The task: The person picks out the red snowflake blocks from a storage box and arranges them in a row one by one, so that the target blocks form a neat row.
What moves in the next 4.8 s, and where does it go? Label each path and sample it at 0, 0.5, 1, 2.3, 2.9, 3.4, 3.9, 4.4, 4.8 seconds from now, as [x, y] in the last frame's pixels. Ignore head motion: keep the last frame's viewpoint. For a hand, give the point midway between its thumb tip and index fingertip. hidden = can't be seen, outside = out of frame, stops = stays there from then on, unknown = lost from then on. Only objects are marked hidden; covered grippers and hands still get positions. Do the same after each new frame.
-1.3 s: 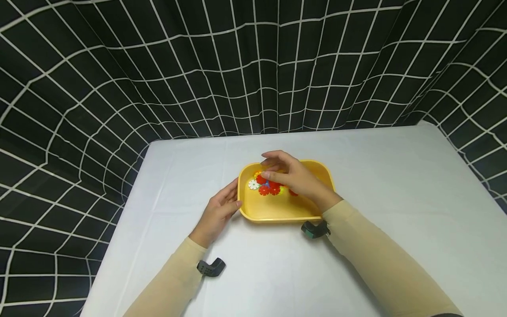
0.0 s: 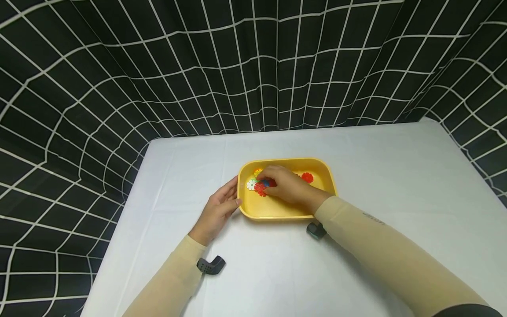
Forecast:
red snowflake block: [260, 188] [260, 188] [260, 187] [264, 171] [281, 164] [298, 160] [317, 159] [338, 158] [349, 163]
right hand: [264, 187] [266, 186] [263, 189] [269, 168] [286, 161] [304, 157] [324, 155] [344, 155] [355, 160]

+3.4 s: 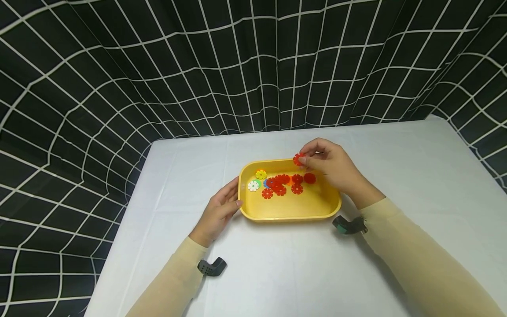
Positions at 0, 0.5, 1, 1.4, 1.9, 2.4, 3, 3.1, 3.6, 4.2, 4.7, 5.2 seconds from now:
red snowflake block: [299, 160] [318, 159] [340, 159] [352, 163] [354, 172] [351, 175] [351, 175] [351, 175] [351, 176] [349, 177] stops
right hand: [305, 157] [325, 155] [346, 155] [358, 160] [361, 167] [357, 171] [358, 171] [358, 169] [357, 168] [357, 170] [354, 171] [357, 158]

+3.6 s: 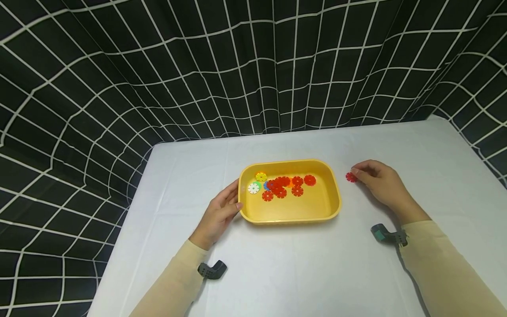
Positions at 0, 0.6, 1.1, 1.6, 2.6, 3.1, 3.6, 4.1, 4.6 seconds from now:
right hand: [358, 169] [358, 171] [354, 172] [357, 159] [306, 158] [285, 162] [273, 159] [271, 166] [271, 179]

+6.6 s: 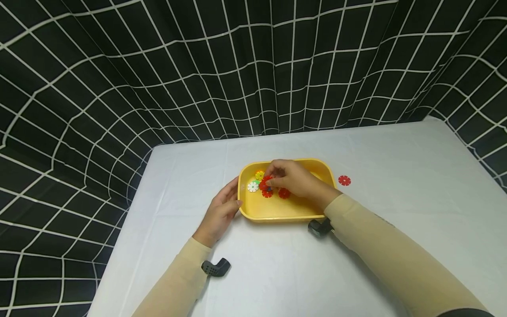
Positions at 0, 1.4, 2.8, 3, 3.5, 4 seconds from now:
red snowflake block: [268, 181] [295, 165] [356, 170] [358, 175] [357, 179] [356, 180]
right hand: [271, 181] [302, 162] [361, 166] [363, 168] [363, 174] [363, 174]

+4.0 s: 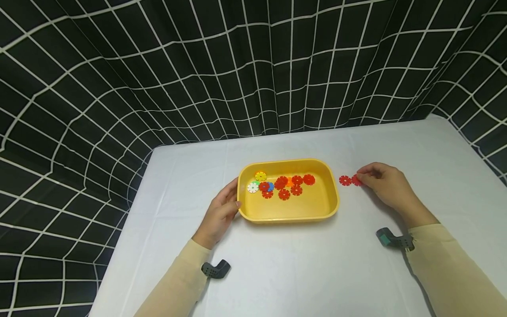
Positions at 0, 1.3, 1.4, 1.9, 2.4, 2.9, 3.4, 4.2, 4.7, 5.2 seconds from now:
right hand: [364, 174] [348, 160] [344, 160] [316, 159] [288, 161] [268, 159] [262, 171] [263, 184] [266, 188] [265, 188]

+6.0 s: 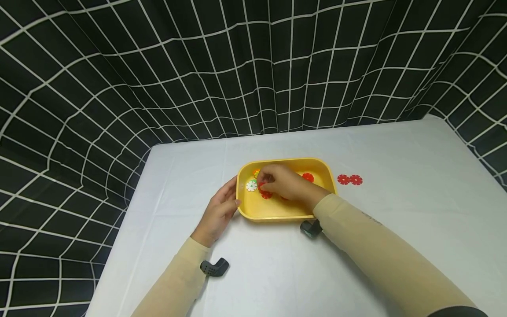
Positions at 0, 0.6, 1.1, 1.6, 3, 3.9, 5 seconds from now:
red snowflake block: [263, 187] [261, 181] [262, 174] [273, 168] [338, 166] [368, 175] [369, 180]
right hand: [264, 187] [266, 179] [269, 171] [280, 165] [343, 163] [374, 169] [377, 167]

